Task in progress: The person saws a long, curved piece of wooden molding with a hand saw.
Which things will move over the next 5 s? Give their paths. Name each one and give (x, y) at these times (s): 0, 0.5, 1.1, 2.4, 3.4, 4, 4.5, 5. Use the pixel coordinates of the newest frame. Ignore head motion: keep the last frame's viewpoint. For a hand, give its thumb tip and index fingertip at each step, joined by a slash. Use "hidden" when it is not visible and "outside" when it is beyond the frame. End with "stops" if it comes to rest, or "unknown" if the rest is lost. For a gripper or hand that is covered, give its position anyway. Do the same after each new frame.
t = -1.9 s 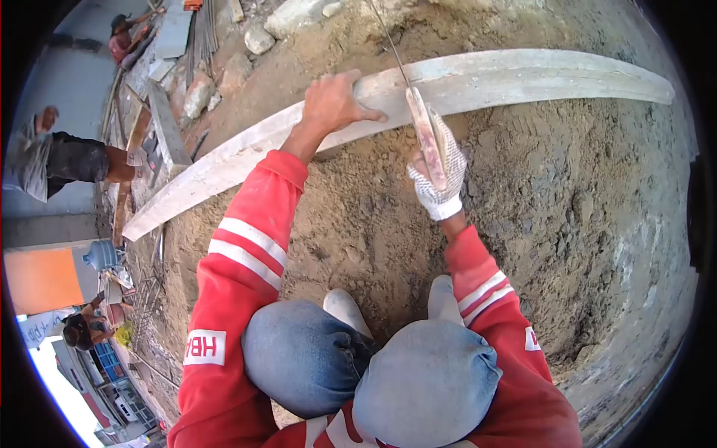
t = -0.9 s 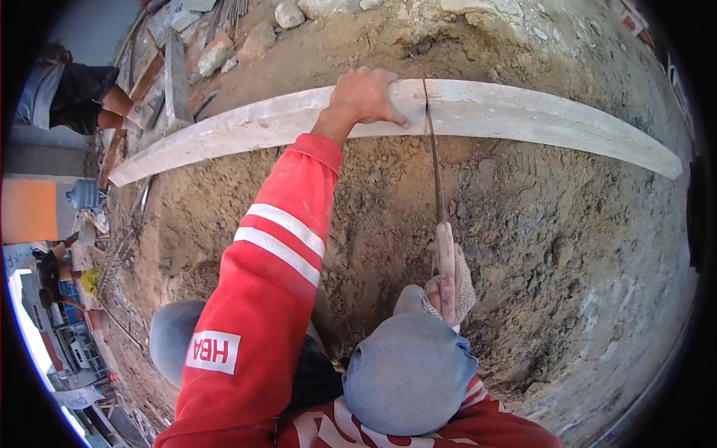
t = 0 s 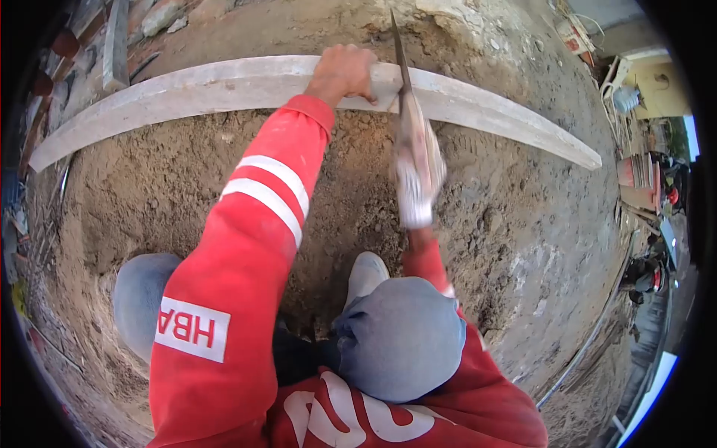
hand saw with wooden handle: (408, 96) (407, 79) (408, 80) (410, 112) (414, 87) (415, 103) (414, 87) (409, 90)
long pale wooden molding: (334, 85) (322, 80) (314, 77) (350, 86) (373, 84) stops
left hand: (369, 106)/(361, 75) (373, 94)/(365, 64) (371, 86)/(366, 71) (372, 103)/(368, 67) (371, 103)/(368, 64) stops
right hand: (405, 153)/(417, 129) (406, 131)/(418, 104) (402, 128)/(419, 101) (404, 170)/(418, 145) (393, 136)/(418, 109) (400, 155)/(421, 127) (396, 139)/(422, 110) (391, 146)/(416, 118)

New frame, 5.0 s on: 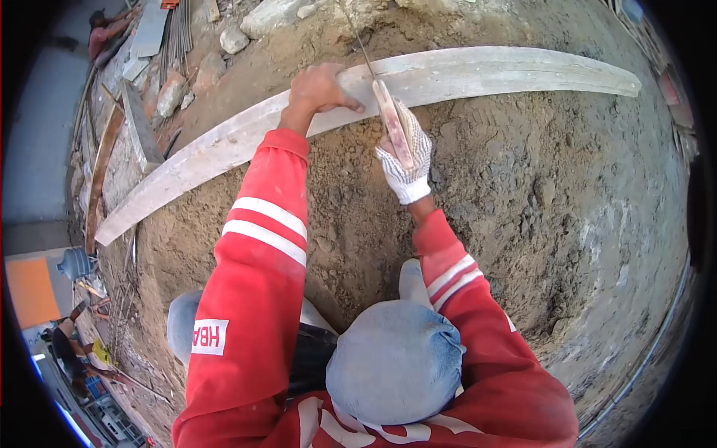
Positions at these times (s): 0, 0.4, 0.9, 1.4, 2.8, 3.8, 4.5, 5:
hand saw with wooden handle: (380, 88) (412, 181) (418, 197) (415, 191) (379, 93) (373, 89) (390, 133) (390, 125)
long pale wooden molding: (354, 94) (350, 94) (341, 97) (337, 99) (357, 90) (332, 107) (304, 117) (341, 103)
right hand: (386, 151)/(399, 114) (416, 226)/(421, 189) (417, 235)/(419, 199) (416, 227)/(422, 196) (383, 157)/(393, 118) (392, 136)/(393, 108) (403, 179)/(402, 141) (399, 190)/(403, 150)

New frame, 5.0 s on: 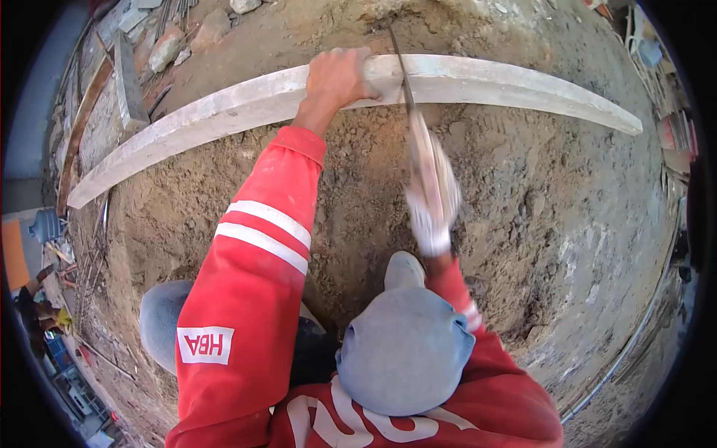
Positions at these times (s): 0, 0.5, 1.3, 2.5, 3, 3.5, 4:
hand saw with wooden handle: (414, 115) (413, 95) (416, 147) (396, 81) (412, 78) (408, 76) (408, 72)
long pale wooden molding: (358, 82) (377, 79) (376, 79) (250, 98) (292, 92) (360, 78) (374, 76)
left hand: (378, 96)/(366, 61) (381, 96)/(365, 61) (379, 98)/(364, 61) (393, 93)/(378, 65) (381, 96)/(373, 66) stops
right hand: (412, 182)/(424, 143) (410, 161)/(426, 121) (416, 206)/(427, 164) (370, 113)/(377, 72) (408, 114)/(414, 86) (406, 140)/(419, 108) (405, 142)/(422, 99)

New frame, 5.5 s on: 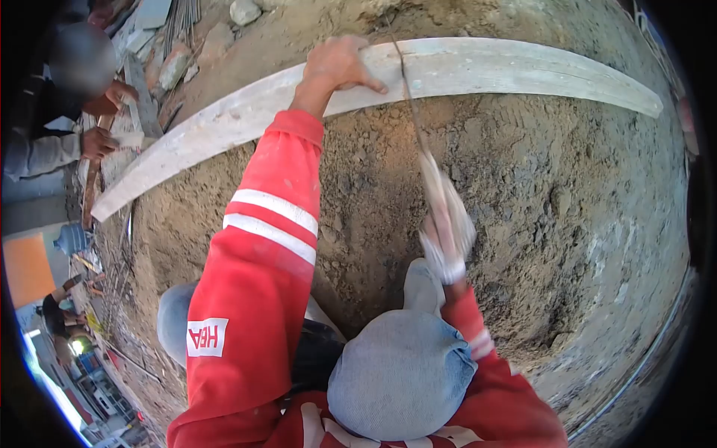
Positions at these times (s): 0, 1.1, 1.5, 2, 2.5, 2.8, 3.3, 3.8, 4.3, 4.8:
hand saw with wooden handle: (425, 156) (489, 171) (450, 176) (442, 205) (407, 84) (444, 193) (433, 177) (416, 107) (412, 80) (409, 71)
long pale wooden molding: (375, 75) (377, 80) (382, 78) (362, 84) (349, 87) (355, 85) (363, 84) (372, 80) (380, 79) (379, 78)
left hand: (379, 93)/(364, 55) (354, 85)/(343, 41) (384, 104)/(369, 49) (382, 98)/(367, 61) stops
right hand: (422, 210)/(434, 166) (479, 242)/(493, 207) (442, 254)/(466, 212) (435, 273)/(447, 242) (414, 145)/(426, 105) (437, 246)/(452, 210) (428, 232)/(441, 194) (418, 180)/(430, 133) (411, 160)/(425, 109) (414, 138)/(425, 93)

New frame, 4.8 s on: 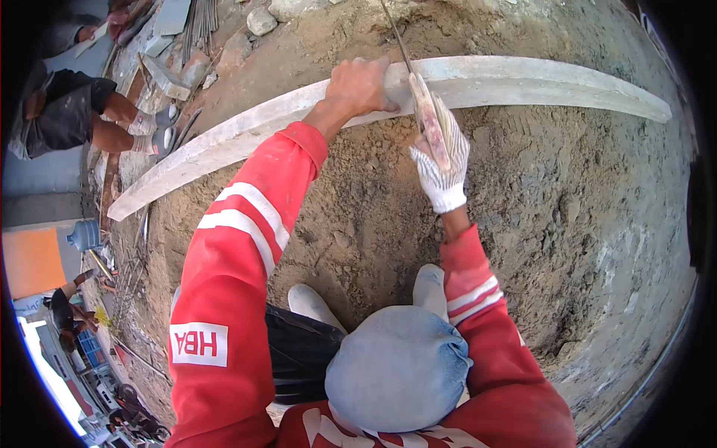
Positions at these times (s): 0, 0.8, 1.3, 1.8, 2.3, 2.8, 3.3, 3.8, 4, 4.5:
hand saw with wooden handle: (416, 82) (432, 170) (443, 176) (440, 174) (414, 102) (419, 117) (416, 187) (430, 199) (404, 87) (407, 101)
long pale wooden molding: (390, 88) (359, 98) (322, 106) (323, 106) (369, 96) (369, 97) (313, 108) (294, 110) (304, 105) (298, 107)
left hand: (394, 105)/(377, 73) (394, 108)/(378, 73) (396, 108)/(382, 69) (395, 110)/(383, 72) (395, 107)/(382, 74) (394, 108)/(380, 76) (401, 106)/(393, 77) (406, 103)/(392, 73) (408, 101)/(395, 77) (400, 83)/(396, 75)
right hand: (421, 146)/(430, 103) (429, 215)/(441, 187) (448, 225)/(457, 198) (453, 224)/(459, 191) (429, 170)/(430, 133) (430, 178)/(435, 133) (419, 229)/(428, 173) (413, 193)/(435, 141) (413, 159)/(430, 112) (403, 150)/(416, 113)

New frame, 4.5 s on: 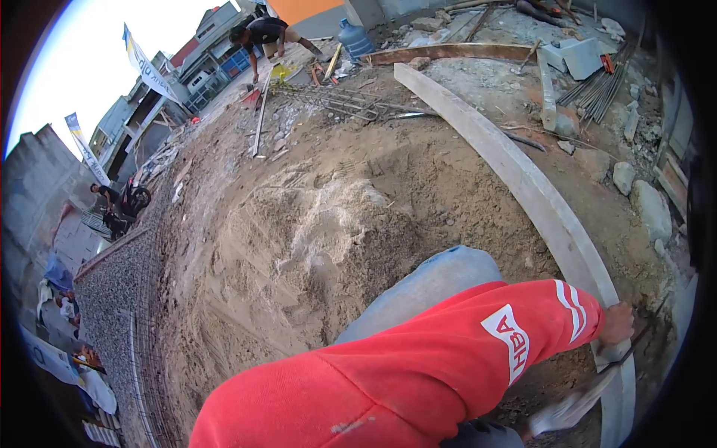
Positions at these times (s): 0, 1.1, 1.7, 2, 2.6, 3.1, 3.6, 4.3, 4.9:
hand saw with wooden handle: (614, 367) (605, 377) (596, 384) (584, 390) (566, 402) (604, 379) (619, 365) (557, 406) (567, 404)
long pale wooden molding: (581, 261) (607, 331) (609, 330) (609, 335) (610, 333) (612, 328) stops
left hand: (611, 340)/(616, 334) (601, 347)/(620, 327) (602, 347)/(622, 323) (598, 349)/(620, 326) (600, 347)/(623, 325) (606, 344)/(624, 323) stops
right hand: (585, 380)/(605, 374) (558, 404)/(588, 396) (552, 408)/(580, 402) (547, 407)/(570, 406) (531, 417)/(555, 413) (561, 396)/(590, 394) (575, 388)/(604, 383) (525, 417)/(553, 413) (540, 413)/(563, 408)

